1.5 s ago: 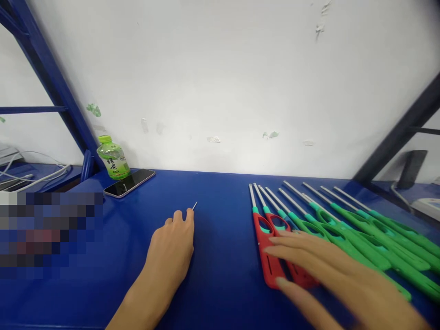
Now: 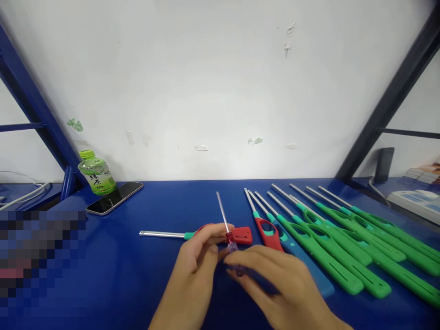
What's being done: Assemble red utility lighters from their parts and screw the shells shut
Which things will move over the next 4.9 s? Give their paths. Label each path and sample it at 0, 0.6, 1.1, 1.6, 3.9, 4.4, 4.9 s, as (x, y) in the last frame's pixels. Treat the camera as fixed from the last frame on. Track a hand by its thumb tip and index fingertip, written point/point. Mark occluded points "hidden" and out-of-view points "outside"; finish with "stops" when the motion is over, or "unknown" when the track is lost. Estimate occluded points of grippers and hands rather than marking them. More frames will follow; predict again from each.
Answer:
red utility lighter: (198, 235) (189, 257) (193, 268) stops
small screwdriver with clear purple handle: (229, 235) (272, 226) (265, 235) (263, 239) hidden hidden hidden
left hand: (218, 241)/(229, 229) (195, 257)/(211, 248) (200, 270)/(214, 267) (200, 268)/(214, 265) unknown
right hand: (236, 268)/(224, 264) (275, 218)/(267, 221) (265, 226)/(257, 229) (266, 231)/(254, 230) unknown

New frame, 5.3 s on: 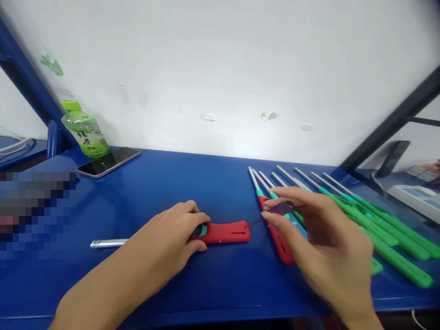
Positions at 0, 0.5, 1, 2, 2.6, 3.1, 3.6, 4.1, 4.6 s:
red utility lighter: (192, 235) (201, 239) stops
small screwdriver with clear purple handle: (271, 214) (283, 214) (281, 226) (288, 226) (287, 227) (286, 221) (287, 225) (286, 220) (285, 216)
left hand: (196, 240)/(208, 226) (201, 246)/(219, 228) (202, 248)/(220, 232) (201, 247)/(218, 229) stops
right hand: (269, 214)/(270, 194) (275, 208)/(268, 193) (277, 220)/(268, 216) (282, 220)/(277, 212) (282, 221)/(279, 213) (291, 216)/(287, 203) (283, 222)/(286, 208) (283, 219)/(282, 198) (284, 215)/(288, 190)

